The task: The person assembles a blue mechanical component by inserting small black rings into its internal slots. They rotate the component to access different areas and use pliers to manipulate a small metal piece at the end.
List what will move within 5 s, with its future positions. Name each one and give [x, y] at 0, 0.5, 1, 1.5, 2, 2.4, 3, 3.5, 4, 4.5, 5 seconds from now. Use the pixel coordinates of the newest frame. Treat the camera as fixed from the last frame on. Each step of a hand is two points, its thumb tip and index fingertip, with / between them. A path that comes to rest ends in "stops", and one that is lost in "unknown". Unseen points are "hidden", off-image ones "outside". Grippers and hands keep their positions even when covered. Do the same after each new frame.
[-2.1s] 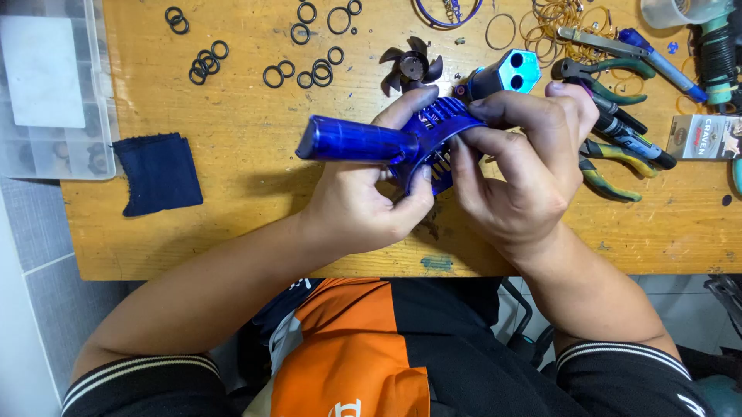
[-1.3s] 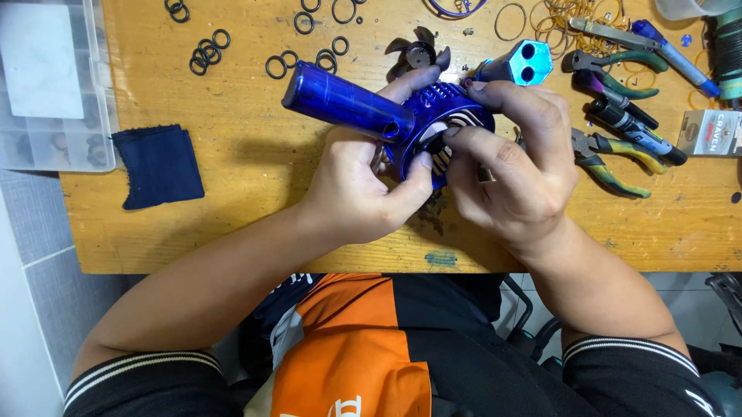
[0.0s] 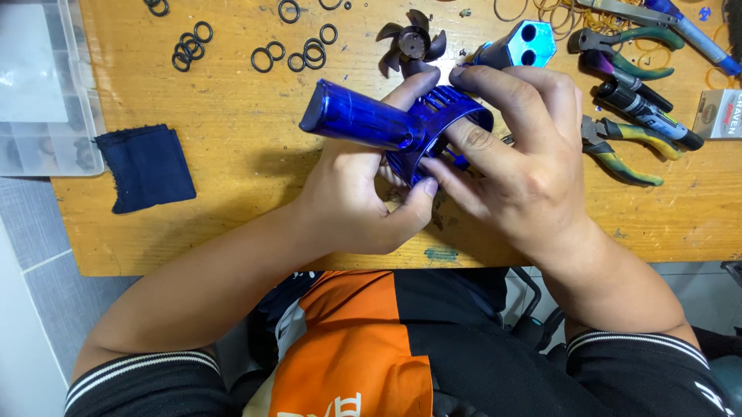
blue fan housing with handle: [417, 130] [409, 124] [409, 114] [412, 111] [411, 111] [427, 106] [431, 107] [433, 110] [431, 118] [430, 122] [438, 118]
left hand: [427, 180]/[425, 74] [424, 173]/[425, 64] [426, 161]/[426, 51] [428, 158]/[425, 64] [418, 153]/[429, 71] [422, 153]/[414, 75] [422, 155]/[422, 73] [419, 159]/[421, 72] [419, 163]/[423, 79] [416, 170]/[427, 88] [420, 162]/[431, 83]
right hand: [418, 154]/[451, 124] [429, 153]/[457, 113] [450, 131]/[448, 119] [450, 134]/[458, 130] [454, 123]/[458, 122] [455, 131]/[459, 122] [454, 125]/[448, 119] [460, 123]/[453, 118] [448, 130]/[444, 127] [442, 131]/[445, 132] [452, 118]/[450, 133]

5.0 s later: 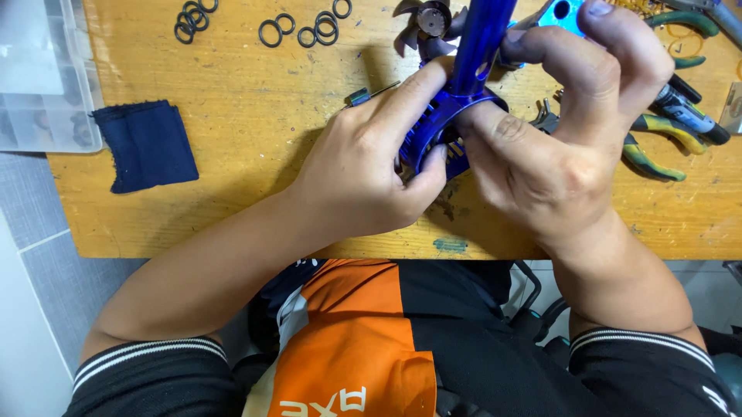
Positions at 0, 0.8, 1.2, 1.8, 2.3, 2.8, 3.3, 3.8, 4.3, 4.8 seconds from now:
blue fan housing with handle: [457, 100] [453, 87] [455, 96] [448, 100] [455, 112] [459, 121] [456, 115] [461, 114] [461, 117] [458, 128]
left hand: [434, 147]/[451, 61] [446, 156]/[442, 56] [441, 172]/[437, 58] [418, 150]/[440, 70] [417, 153]/[433, 96] [412, 157]/[448, 84] [419, 156]/[447, 84] [418, 140]/[456, 66] [418, 149]/[457, 79] [419, 157]/[451, 104]
right hand: [475, 98]/[471, 116] [451, 126]/[458, 112] [448, 122]/[458, 109] [454, 150]/[446, 114] [484, 138]/[544, 110] [482, 148]/[511, 92] [467, 147]/[497, 85] [476, 133]/[497, 81] [477, 136]/[498, 93] [480, 143]/[492, 93]

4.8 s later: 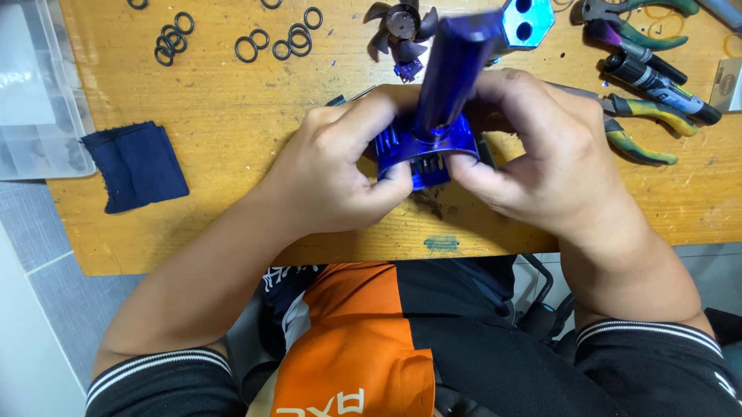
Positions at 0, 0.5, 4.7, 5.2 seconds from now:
blue fan housing with handle: [432, 127] [437, 125] [419, 187] [420, 186]
left hand: [397, 159]/[423, 105] [412, 148]/[437, 117] [397, 196]/[399, 199] [395, 192]/[407, 190]

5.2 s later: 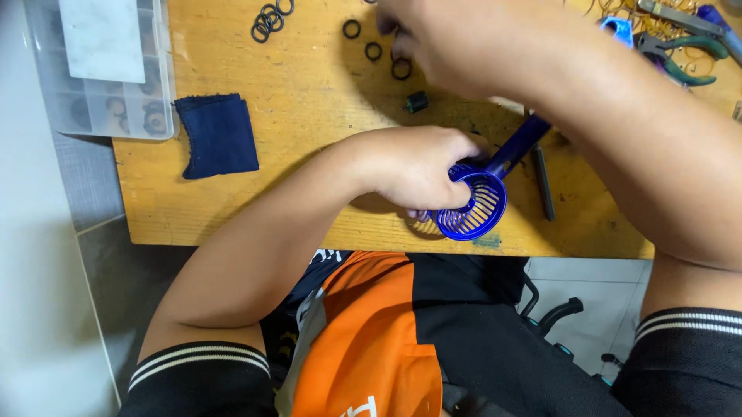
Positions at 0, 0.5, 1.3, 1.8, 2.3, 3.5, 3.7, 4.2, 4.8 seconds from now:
blue fan housing with handle: [485, 188] [485, 187] [487, 113] [490, 84] [520, 85] [504, 111] [506, 113] [500, 95] [504, 81]
black rubber O-ring: [401, 68] [430, 47] [492, 88] [542, 122] [523, 108] hidden hidden [535, 121] [532, 108]
left hand: [463, 191]/[468, 191] [465, 193]/[475, 182] [463, 126]/[484, 101] [471, 97]/[492, 56] [497, 135]/[505, 40] [487, 139]/[496, 72] [487, 137]/[488, 71] [490, 140]/[492, 68] [490, 129]/[484, 63]

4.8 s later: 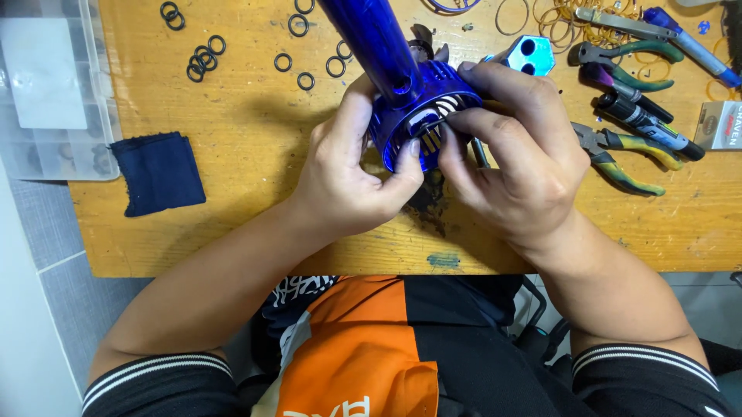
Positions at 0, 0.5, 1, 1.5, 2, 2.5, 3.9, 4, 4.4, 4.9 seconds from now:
blue fan housing with handle: [413, 100] [416, 92] [414, 93] [415, 99] [424, 110] [419, 102] [423, 114] [420, 113] [423, 110] [436, 106]
black rubber O-ring: [430, 127] [428, 128] [424, 126] [418, 126] [419, 139] [410, 128] hidden hidden hidden hidden
left hand: [411, 147]/[393, 83] [407, 147]/[396, 74] [403, 142]/[402, 72] [397, 142]/[402, 77] [402, 146]/[417, 78] [401, 139]/[417, 80] [399, 149]/[412, 104] [397, 149]/[414, 92] [397, 153]/[410, 86] [416, 151]/[418, 72]
right hand: [446, 120]/[456, 113] [449, 118]/[459, 110] [445, 107]/[453, 101] [442, 109]/[449, 100] [442, 112]/[437, 115] [433, 142]/[420, 118] [439, 147]/[430, 131] [434, 148]/[426, 129] [427, 142]/[439, 121] [438, 131]/[447, 115]

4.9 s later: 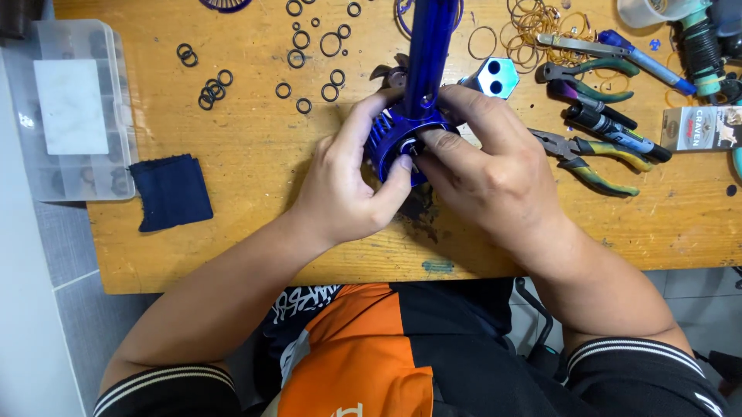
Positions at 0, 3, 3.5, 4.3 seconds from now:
blue fan housing with handle: [417, 119] [403, 110] [413, 115] [410, 123]
black rubber O-ring: hidden hidden [455, 129] [409, 152]
left hand: [403, 159]/[400, 91] [378, 127]/[398, 87] [384, 134]/[402, 83] [406, 162]/[401, 86]

